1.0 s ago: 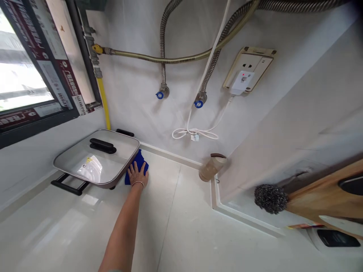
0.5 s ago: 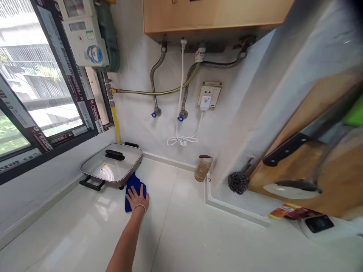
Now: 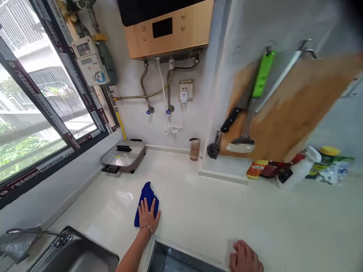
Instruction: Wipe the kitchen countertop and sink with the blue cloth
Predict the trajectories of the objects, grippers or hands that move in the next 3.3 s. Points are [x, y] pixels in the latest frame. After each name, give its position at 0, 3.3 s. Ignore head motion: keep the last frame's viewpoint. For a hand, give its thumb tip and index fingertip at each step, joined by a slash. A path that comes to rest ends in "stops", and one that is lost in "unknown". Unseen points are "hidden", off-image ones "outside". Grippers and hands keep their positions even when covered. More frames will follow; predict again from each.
blue cloth: [146, 205] [190, 179]
left hand: [158, 210]/[154, 199] [198, 189]/[198, 180]
right hand: [237, 254]/[235, 247] [255, 251]/[253, 249]

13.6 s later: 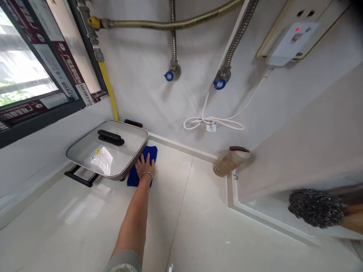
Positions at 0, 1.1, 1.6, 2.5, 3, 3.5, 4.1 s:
blue cloth: [142, 165] [174, 187] [241, 250] outside outside outside outside
left hand: [152, 161]/[147, 154] [188, 190]/[185, 176] outside/[265, 249] outside outside outside outside

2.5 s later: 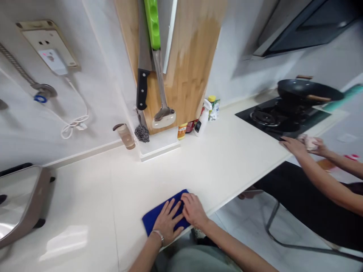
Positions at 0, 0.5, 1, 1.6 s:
blue cloth: [168, 215] [144, 232] [186, 205] [229, 174]
left hand: [182, 230]/[187, 212] [149, 241]/[155, 224] [186, 214]/[193, 202] [233, 181]/[238, 171]
right hand: [184, 208]/[180, 200] [161, 226]/[154, 212] [203, 208]/[197, 194] [243, 177]/[239, 166]

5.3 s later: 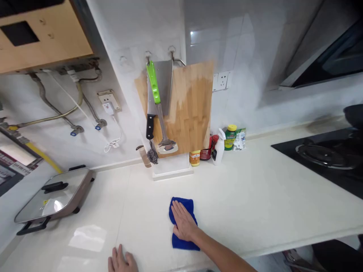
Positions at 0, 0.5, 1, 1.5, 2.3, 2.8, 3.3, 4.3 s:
blue cloth: [183, 223] [226, 212] [187, 197] [157, 201] [155, 225] [193, 251] [200, 256] outside
left hand: [126, 253]/[119, 245] [124, 257]/[119, 249] [126, 258]/[120, 250] [125, 259]/[120, 250] [128, 260]/[123, 250] stops
right hand: [175, 228]/[172, 207] [217, 207]/[219, 194] [178, 193]/[183, 182] [150, 207]/[149, 190] [149, 233]/[141, 219] [190, 258]/[177, 243] outside/[188, 252] outside

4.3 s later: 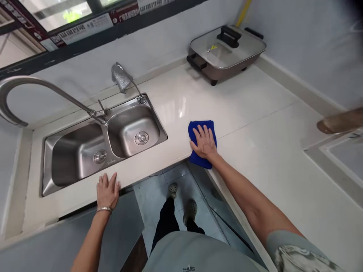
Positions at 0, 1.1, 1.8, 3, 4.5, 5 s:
blue cloth: [202, 143] [159, 158] [155, 161] [151, 160] [86, 197] [49, 219]
left hand: [117, 182]/[115, 174] [106, 175]/[105, 169] [106, 177]/[105, 170] [108, 174]/[106, 168] unknown
right hand: [191, 141]/[194, 129] [149, 165]/[149, 150] [152, 170]/[145, 159] [140, 165]/[139, 150] [80, 208]/[64, 205] [36, 236]/[27, 237]

